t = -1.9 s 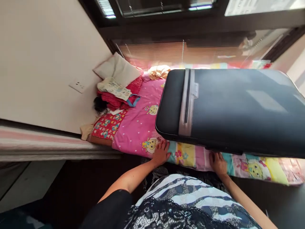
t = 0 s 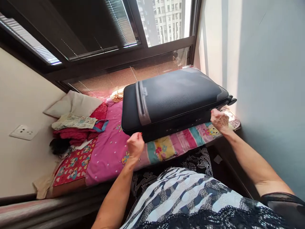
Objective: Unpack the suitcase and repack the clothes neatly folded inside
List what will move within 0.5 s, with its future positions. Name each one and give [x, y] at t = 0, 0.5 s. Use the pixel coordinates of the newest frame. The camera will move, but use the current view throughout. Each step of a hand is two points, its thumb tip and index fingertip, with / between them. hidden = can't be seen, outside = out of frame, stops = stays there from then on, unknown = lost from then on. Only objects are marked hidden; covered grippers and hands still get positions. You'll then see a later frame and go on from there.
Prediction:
left hand: [139, 134]/[141, 138] [118, 129]/[119, 131]
right hand: [212, 112]/[212, 114] [236, 93]/[233, 100]

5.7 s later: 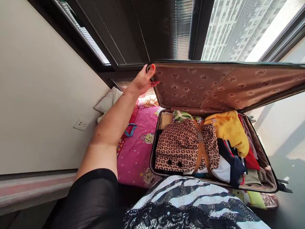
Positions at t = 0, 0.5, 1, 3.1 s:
dark gray wheeled suitcase: [217, 124] [215, 121] [208, 117] [207, 118]

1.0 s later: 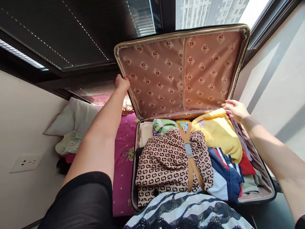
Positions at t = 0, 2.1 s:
left hand: [126, 81]/[123, 80] [189, 139]/[188, 141]
right hand: [224, 106]/[224, 103] [189, 153]/[190, 156]

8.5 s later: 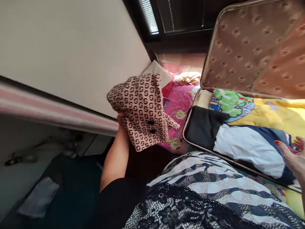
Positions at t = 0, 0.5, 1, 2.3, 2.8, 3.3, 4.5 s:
brown patterned garment with black buttons: [142, 111] [129, 136] [146, 121] stops
white and navy garment: [253, 150] [253, 150] [253, 150] [242, 144] [253, 136] [211, 96] [199, 127]
folded black garment: [204, 126] [204, 126] [204, 126] [204, 126] [204, 126] [204, 126] [213, 142]
left hand: [127, 106]/[134, 103] [116, 129]/[120, 131] [140, 118]/[136, 115] unknown
right hand: [273, 140]/[290, 135] [204, 123]/[207, 114] [206, 131]/[207, 125] [259, 147]/[280, 142] [269, 142]/[291, 135] [240, 99]/[227, 102] [205, 125]/[205, 122]

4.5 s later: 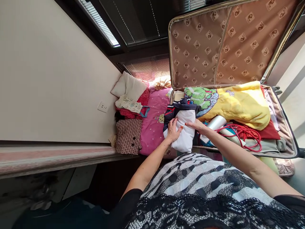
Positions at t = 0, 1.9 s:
white and navy garment: [181, 126] [118, 152]
folded black garment: [195, 137] [122, 134]
left hand: [183, 127]/[179, 119] [108, 157]/[111, 156]
right hand: [184, 123]/[184, 120] [124, 143]/[124, 138]

